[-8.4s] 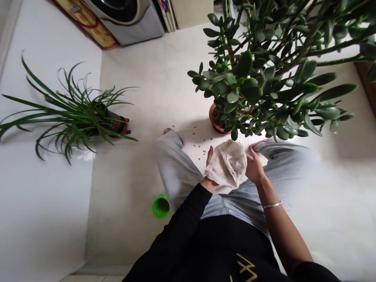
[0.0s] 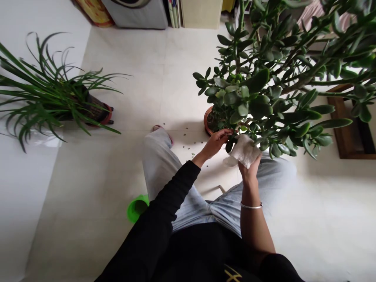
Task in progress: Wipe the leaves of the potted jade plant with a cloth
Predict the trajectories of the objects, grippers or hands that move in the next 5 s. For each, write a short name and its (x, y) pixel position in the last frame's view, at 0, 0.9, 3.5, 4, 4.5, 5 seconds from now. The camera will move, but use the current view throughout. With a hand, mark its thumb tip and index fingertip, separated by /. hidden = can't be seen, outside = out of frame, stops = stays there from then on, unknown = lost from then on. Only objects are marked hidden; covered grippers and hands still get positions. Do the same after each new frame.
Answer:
white cloth: hidden (243, 150) (247, 158) (243, 155) (241, 150) (244, 151)

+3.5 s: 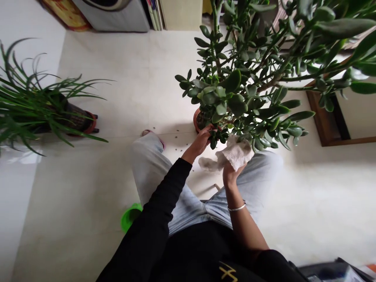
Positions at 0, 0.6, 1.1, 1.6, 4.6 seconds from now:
white cloth: (235, 154) (230, 152) (228, 147) (231, 148) (226, 167)
right hand: (226, 156)/(229, 150) (223, 154)/(226, 155) (220, 151)/(221, 151) (223, 150)/(224, 149) (224, 173)/(227, 171)

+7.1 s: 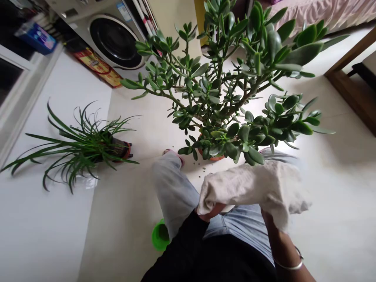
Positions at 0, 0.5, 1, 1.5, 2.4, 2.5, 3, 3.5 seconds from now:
white cloth: hidden (247, 173) (251, 169) (252, 163) (252, 165) (253, 164) (251, 166) (250, 166)

